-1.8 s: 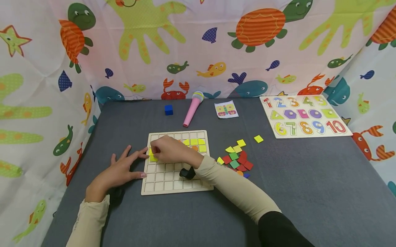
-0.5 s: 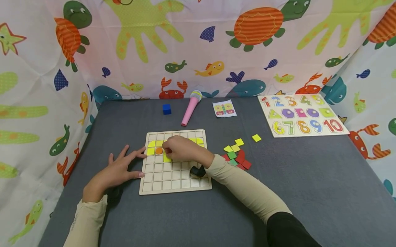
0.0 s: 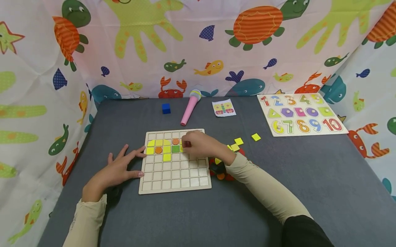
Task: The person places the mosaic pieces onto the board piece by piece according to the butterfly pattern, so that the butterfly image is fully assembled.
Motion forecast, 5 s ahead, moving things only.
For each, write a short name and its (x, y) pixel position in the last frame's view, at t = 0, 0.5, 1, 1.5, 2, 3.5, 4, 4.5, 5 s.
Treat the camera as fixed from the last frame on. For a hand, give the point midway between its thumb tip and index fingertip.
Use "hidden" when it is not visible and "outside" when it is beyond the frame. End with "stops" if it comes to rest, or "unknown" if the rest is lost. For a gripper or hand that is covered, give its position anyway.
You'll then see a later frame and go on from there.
yellow quarter-circle tile: (230, 147) (228, 147) (227, 148) (215, 145) (186, 149) (149, 156) stops
right hand: (186, 150) (214, 146) (229, 149) (215, 145) (188, 148) (154, 155) (150, 154) (154, 155) (166, 152)

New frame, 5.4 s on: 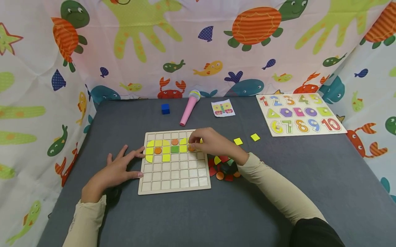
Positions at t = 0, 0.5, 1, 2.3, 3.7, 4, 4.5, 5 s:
yellow square tile: (234, 148) (234, 148) (234, 148) (211, 145) (156, 158) stops
right hand: (192, 145) (223, 136) (234, 145) (211, 145) (158, 155) (158, 156) (160, 155) (176, 148)

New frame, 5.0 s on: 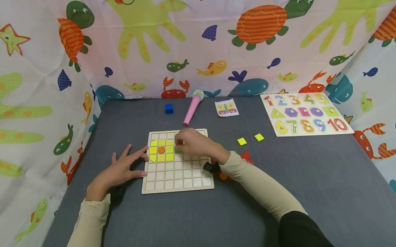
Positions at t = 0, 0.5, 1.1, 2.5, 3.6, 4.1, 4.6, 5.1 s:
green square tile: (234, 155) (234, 155) (234, 155) (231, 150) (182, 152) (177, 157) stops
right hand: (179, 148) (215, 135) (239, 135) (232, 149) (185, 149) (180, 153) (180, 154) (189, 150)

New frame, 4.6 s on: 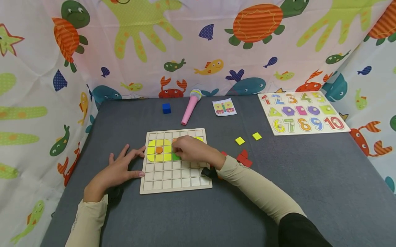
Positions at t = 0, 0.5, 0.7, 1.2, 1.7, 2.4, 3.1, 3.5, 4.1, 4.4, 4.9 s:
yellow square tile: (239, 141) (239, 141) (239, 141) (239, 141) (240, 140) (236, 139) (202, 146) (188, 152) (184, 156) stops
right hand: (178, 154) (187, 150) (199, 146) (230, 141) (241, 141) (237, 138) (205, 144) (191, 150) (187, 153) (192, 152) (215, 143)

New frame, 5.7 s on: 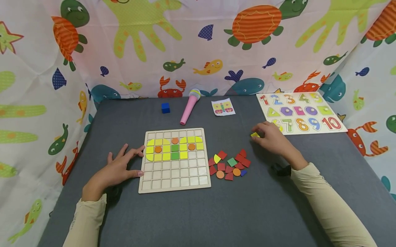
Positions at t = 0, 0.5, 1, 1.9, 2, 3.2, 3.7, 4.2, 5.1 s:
yellow square tile: (254, 135) (255, 136) (255, 135) (231, 135) (224, 135) (191, 153) stops
right hand: (253, 135) (256, 138) (255, 136) (233, 133) (226, 134) (192, 150) (191, 152) (202, 151) (216, 158)

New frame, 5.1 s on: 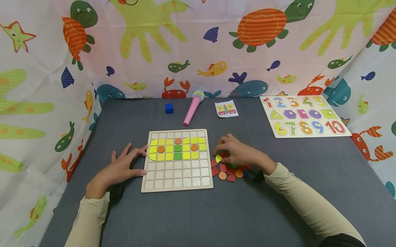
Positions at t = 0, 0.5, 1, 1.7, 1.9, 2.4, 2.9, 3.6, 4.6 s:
yellow quarter-circle tile: (218, 158) (219, 157) (217, 146) (217, 144) (216, 143) (217, 144) (217, 147) (210, 149) (203, 152)
right hand: (218, 159) (218, 158) (216, 148) (212, 145) (212, 145) (210, 146) (216, 150) (211, 150) (203, 150)

